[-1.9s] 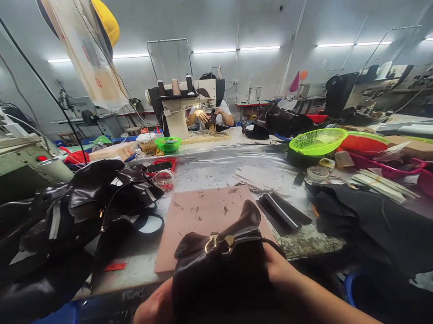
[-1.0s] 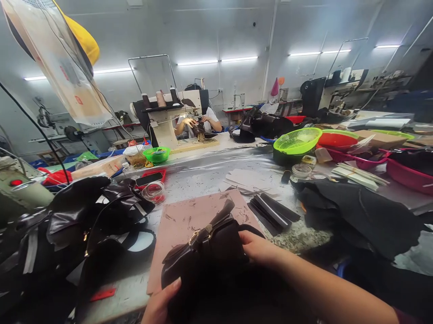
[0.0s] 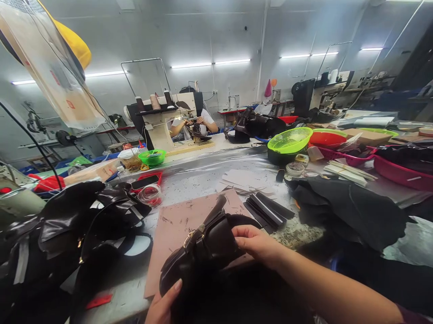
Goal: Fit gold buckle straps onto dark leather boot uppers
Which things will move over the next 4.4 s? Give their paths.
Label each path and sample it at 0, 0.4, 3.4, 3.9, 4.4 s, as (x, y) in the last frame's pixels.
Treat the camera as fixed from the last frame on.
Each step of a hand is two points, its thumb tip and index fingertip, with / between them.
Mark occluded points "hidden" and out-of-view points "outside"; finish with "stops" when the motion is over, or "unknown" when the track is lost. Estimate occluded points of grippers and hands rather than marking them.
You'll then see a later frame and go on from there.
dark leather boot upper with gold buckle: (204, 252) (210, 205) hidden (217, 204) (217, 205)
left hand: (184, 280)/(181, 260) (175, 218)/(172, 208) unknown
right hand: (232, 242)/(230, 243) (217, 239)/(220, 237) unknown

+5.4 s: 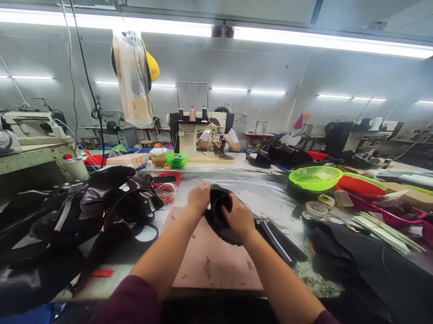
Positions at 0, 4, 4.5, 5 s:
dark leather boot upper with gold buckle: (221, 212) (202, 221) stops
left hand: (206, 191)/(208, 190) (194, 240)/(197, 232) (193, 243)/(197, 237) (193, 248)/(197, 241)
right hand: (226, 207)/(227, 198) (208, 244)/(209, 238) (213, 248)/(213, 239) (212, 249)/(212, 240)

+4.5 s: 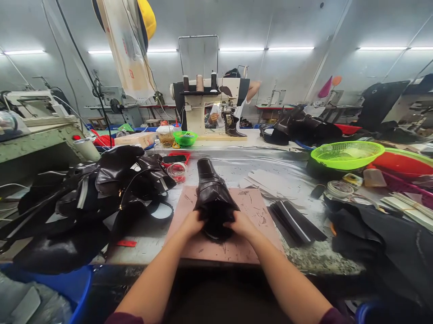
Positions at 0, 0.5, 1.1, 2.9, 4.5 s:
dark leather boot upper with gold buckle: (214, 200) (216, 199) (217, 199) (209, 203) (219, 211)
left hand: (206, 220)/(210, 215) (206, 224)/(210, 218) (217, 237)/(217, 229) (209, 224)/(208, 212) (211, 244)/(215, 244)
right hand: (225, 224)/(225, 216) (225, 225)/(225, 217) (230, 227)/(224, 217) (212, 211)/(208, 207) (218, 229)/(215, 222)

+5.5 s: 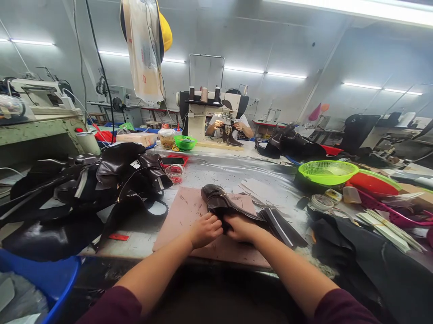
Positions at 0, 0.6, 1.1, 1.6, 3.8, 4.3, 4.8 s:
dark leather boot upper with gold buckle: (225, 205) (228, 206) (228, 226) (223, 207) stops
left hand: (220, 227)/(216, 232) (227, 233)/(227, 233) (230, 262)/(233, 259) (218, 236)/(216, 225) unknown
right hand: (228, 231)/(224, 227) (234, 210)/(226, 208) (230, 247)/(227, 228) (220, 239)/(221, 216) (225, 243)/(222, 232) (237, 218)/(232, 220) (236, 220)/(231, 221)

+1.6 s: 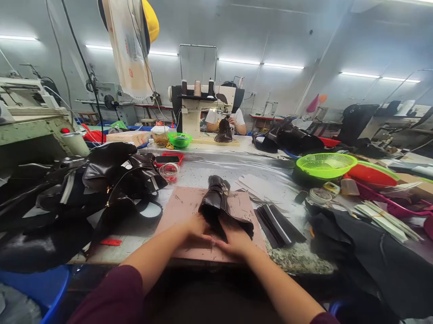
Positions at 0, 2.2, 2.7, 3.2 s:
right hand: (216, 241)/(217, 216) (221, 246)/(218, 235) (233, 219)/(227, 221) (231, 222)/(227, 223)

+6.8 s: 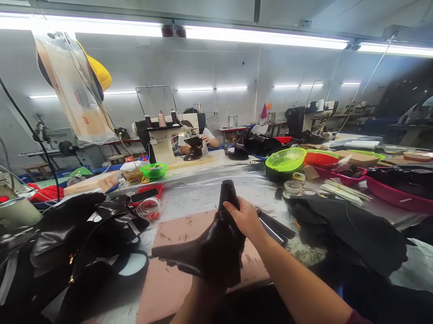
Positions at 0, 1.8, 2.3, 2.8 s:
dark leather boot upper with gold buckle: (215, 245) (230, 169) (234, 180) (234, 180)
dark leather boot upper: (74, 221) (74, 221) (55, 243) (59, 230)
right hand: (225, 201)/(225, 207) (233, 155)/(233, 155) (231, 238)/(224, 231) unknown

